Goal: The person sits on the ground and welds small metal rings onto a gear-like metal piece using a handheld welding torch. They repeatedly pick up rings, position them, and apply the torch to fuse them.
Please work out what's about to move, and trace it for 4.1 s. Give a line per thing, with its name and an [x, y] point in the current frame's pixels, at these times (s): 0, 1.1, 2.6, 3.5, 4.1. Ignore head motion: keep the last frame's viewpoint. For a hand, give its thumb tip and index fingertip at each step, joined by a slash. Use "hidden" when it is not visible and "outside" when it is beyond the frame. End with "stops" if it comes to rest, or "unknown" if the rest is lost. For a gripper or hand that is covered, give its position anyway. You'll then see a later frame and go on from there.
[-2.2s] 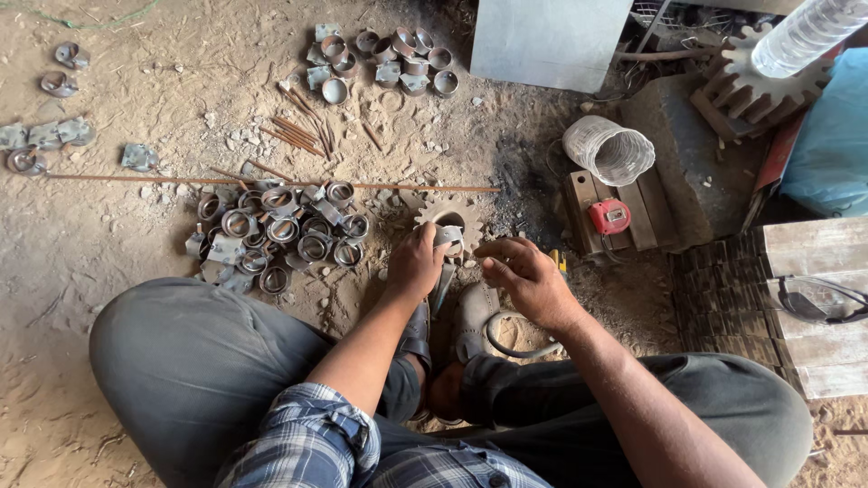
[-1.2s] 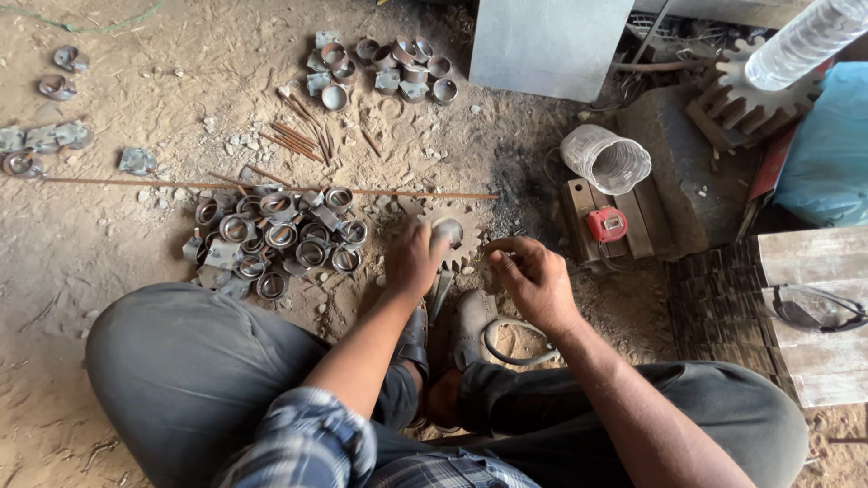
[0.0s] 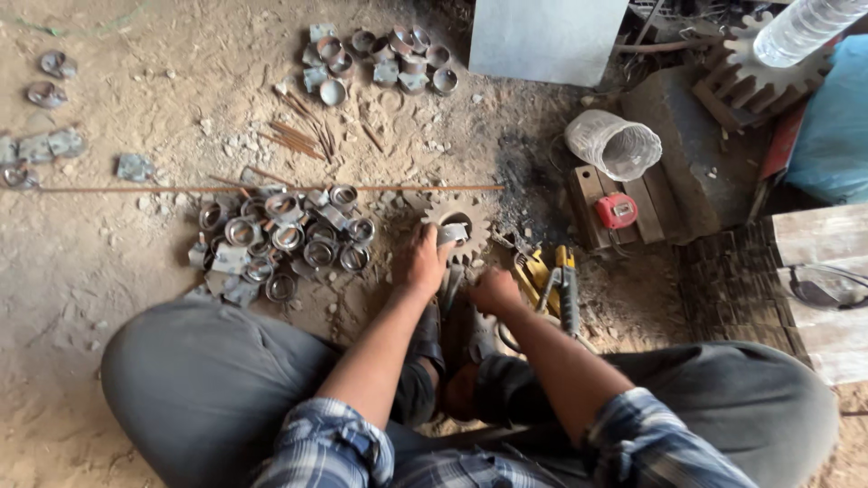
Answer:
small dark hammer: [454, 285] [544, 201] [515, 194] [500, 198] [476, 230]
left hand: [451, 242]/[433, 231] [465, 244]/[449, 236] [463, 236]/[444, 227] [457, 244]/[442, 230] [465, 242]/[450, 227]
right hand: [467, 288]/[478, 297] [537, 201]/[543, 204] [536, 186]/[539, 184] [510, 204]/[516, 195] [477, 231]/[488, 217]

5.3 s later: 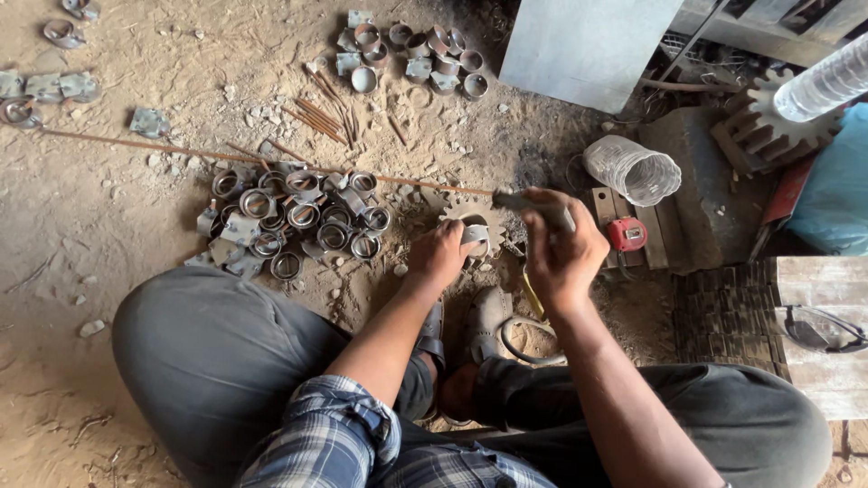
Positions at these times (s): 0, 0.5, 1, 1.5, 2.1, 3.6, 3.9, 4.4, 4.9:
metal ring with bracket: [475, 236] [474, 237] [470, 233] [476, 238] [471, 235] [467, 243] [466, 244] [466, 240] [458, 224]
small dark hammer: [529, 205] [522, 211] [499, 233] [523, 212] [529, 221] [495, 235] [496, 234] [498, 232] [540, 222]
left hand: [476, 241]/[457, 229] [474, 246]/[458, 229] [471, 237]/[461, 235] [475, 244]/[460, 233] [472, 241]/[459, 227] [475, 243]/[460, 233] [474, 242]/[459, 236] [474, 242]/[457, 235] [459, 223]/[454, 219]
right hand: [531, 215]/[532, 204] [525, 216]/[525, 208] [510, 215]/[505, 215] [519, 215]/[516, 214] [515, 219]/[513, 217] [508, 228]/[504, 230] [505, 230]/[507, 228] [503, 231]/[504, 226] [540, 217]/[537, 217]

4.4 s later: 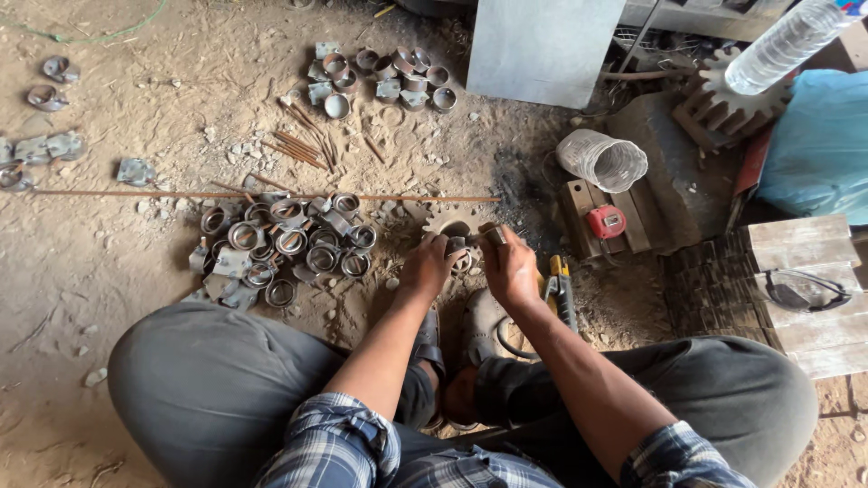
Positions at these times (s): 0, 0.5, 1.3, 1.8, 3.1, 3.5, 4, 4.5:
small dark hammer: [477, 239] [517, 224] [509, 225] [490, 219] [463, 298] stops
left hand: [462, 250]/[445, 244] [445, 233]/[440, 229] [454, 248]/[441, 232] [451, 247]/[442, 238] [399, 213]/[446, 220] [457, 239]/[460, 230] [458, 240]/[460, 233] [449, 248]/[435, 238]
right hand: [484, 237]/[485, 232] [520, 219]/[517, 219] [508, 225]/[504, 220] [495, 221]/[493, 218] [485, 247]/[481, 238] [479, 248]/[475, 245] [483, 246]/[481, 240] [562, 284]/[580, 276]

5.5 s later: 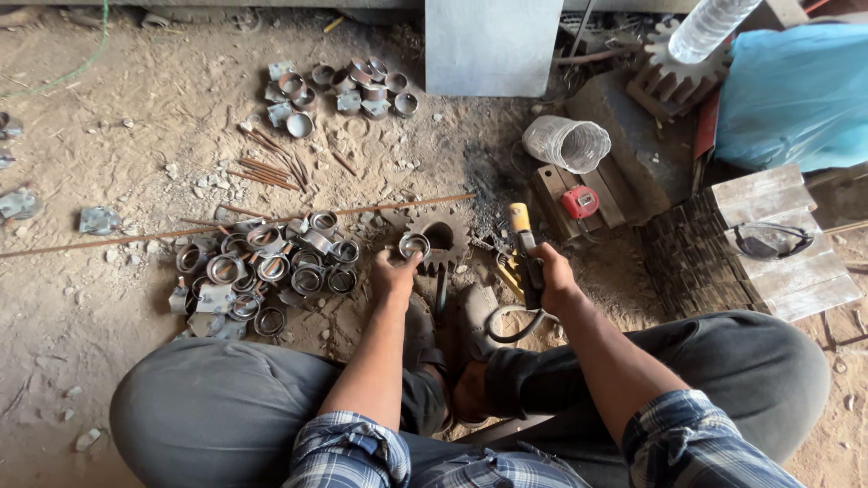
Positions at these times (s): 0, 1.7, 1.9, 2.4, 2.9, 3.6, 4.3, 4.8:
yellow and black electrode holder: [526, 248] [550, 277] [550, 277] [550, 277] [550, 277] [550, 277] [550, 277] [530, 268]
gray welding electrode rod: hidden hidden hidden hidden hidden [674, 163] [287, 213] [286, 225]
left hand: [418, 254]/[392, 248] [350, 241]/[341, 218] [376, 242]/[371, 220] [387, 242]/[384, 218] [400, 245]/[391, 223] [431, 272]/[427, 241] [360, 243]/[362, 237] [322, 231]/[320, 218]
right hand: [534, 249]/[520, 255] [688, 181]/[690, 181] [682, 184]/[690, 177] [679, 189]/[702, 175] [690, 180]/[708, 179] [654, 196]/[637, 205] [474, 256]/[460, 247] [515, 295]/[541, 281]

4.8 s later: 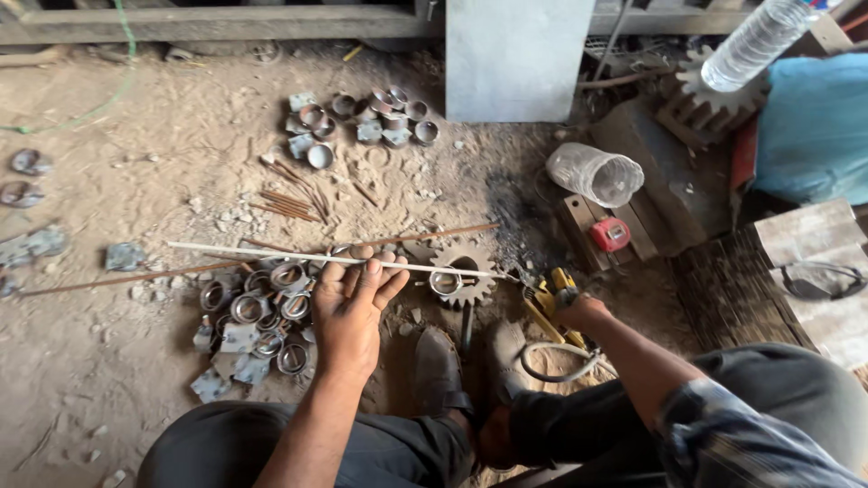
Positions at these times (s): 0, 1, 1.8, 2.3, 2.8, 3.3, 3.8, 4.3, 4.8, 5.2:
yellow and black electrode holder: [567, 291] [538, 300] [545, 290] [666, 273] [650, 322] [641, 325] stops
gray welding electrode rod: [336, 260] [337, 259] [382, 244] [551, 200] [548, 267] [546, 274] [549, 271] [569, 272] stops
left hand: [373, 266]/[371, 253] [391, 253]/[386, 244] [438, 237]/[438, 228] [418, 272]/[410, 258] [431, 303]/[425, 282] [429, 299]/[426, 283] [428, 299]/[424, 287] [429, 298]/[426, 285] [431, 284]/[431, 271] [429, 298]/[428, 286]
right hand: [552, 320]/[578, 305] [546, 321]/[522, 309] [537, 315]/[525, 292] [650, 295]/[652, 275] [627, 340]/[639, 326] [621, 340]/[631, 331] stops

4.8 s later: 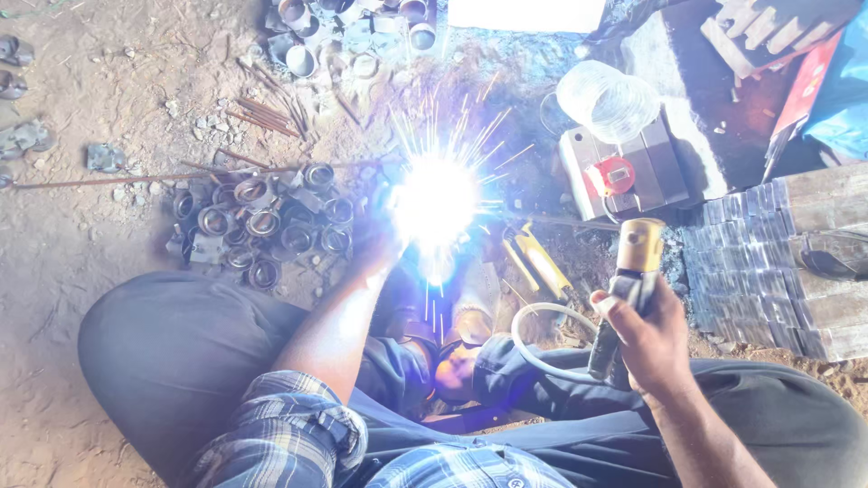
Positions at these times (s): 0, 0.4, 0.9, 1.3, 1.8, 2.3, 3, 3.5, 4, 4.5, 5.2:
yellow and black electrode holder: [629, 285] [632, 285] [628, 288] [636, 284] [623, 287] [621, 290] [619, 291] [618, 292] [613, 293] [608, 295] [625, 289]
gray welding electrode rod: [556, 220] [555, 219] [549, 223] [565, 215] [528, 221] [538, 224] [527, 222] [519, 224] [517, 226] [512, 226] [557, 219]
left hand: [417, 217]/[418, 202] [415, 231]/[415, 218] [418, 207]/[414, 176] [414, 231]/[418, 217] [416, 233]/[416, 218] [409, 219]/[406, 206] [418, 235]/[415, 213] [407, 227]/[407, 202] [408, 228]/[403, 195] stops
right hand: [603, 299]/[617, 286] [600, 299]/[619, 291] [596, 304]/[609, 292] [603, 294]/[623, 282] [589, 305]/[611, 290] [599, 310]/[614, 290] [586, 309]/[611, 288] [584, 315]/[611, 295] [578, 317]/[605, 295] [575, 317]/[602, 295] [587, 309]/[610, 288]

